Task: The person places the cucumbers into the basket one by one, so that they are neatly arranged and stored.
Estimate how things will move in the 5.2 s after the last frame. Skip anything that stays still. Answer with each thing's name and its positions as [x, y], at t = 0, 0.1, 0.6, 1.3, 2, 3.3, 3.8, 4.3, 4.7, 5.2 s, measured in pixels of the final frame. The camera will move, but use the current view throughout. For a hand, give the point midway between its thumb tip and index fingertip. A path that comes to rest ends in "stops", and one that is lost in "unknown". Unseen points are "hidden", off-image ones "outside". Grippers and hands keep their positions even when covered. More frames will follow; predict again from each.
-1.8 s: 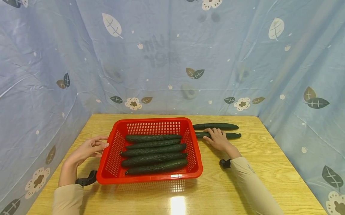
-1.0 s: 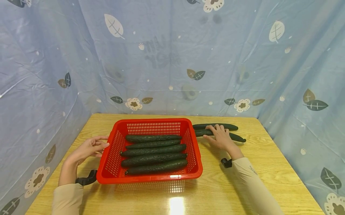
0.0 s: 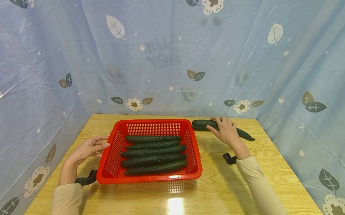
dark green cucumber: [224, 127] [223, 127] [215, 126] [200, 125] [179, 124] [157, 131] [155, 136] [155, 139] stops
right hand: [210, 124] [209, 124] [200, 125] [185, 124] [162, 124] [140, 132] [141, 138] [141, 140] [142, 141] [146, 138]

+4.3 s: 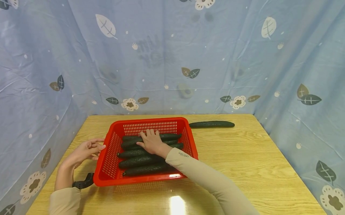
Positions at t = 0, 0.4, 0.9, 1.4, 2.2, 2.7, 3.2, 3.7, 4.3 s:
right hand: [138, 140] [138, 141] [142, 138] [144, 134] [155, 127] [166, 122] [179, 118] [190, 118] [200, 123]

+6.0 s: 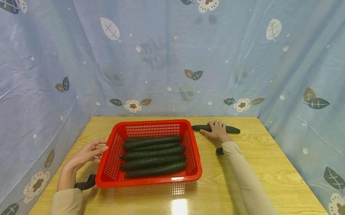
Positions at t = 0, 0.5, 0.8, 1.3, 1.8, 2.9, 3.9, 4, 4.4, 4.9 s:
dark green cucumber: [216, 128] [217, 128] [217, 126] [218, 119] [214, 115] [195, 117] [176, 124] [174, 125] [167, 128] [158, 135]
right hand: [206, 128] [206, 128] [206, 125] [207, 118] [202, 115] [182, 119] [162, 125] [161, 125] [154, 130] [146, 135]

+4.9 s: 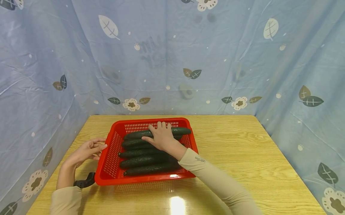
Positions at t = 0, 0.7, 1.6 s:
dark green cucumber: [157, 133] [154, 142] [155, 145]
right hand: [145, 133] [144, 142] [148, 146]

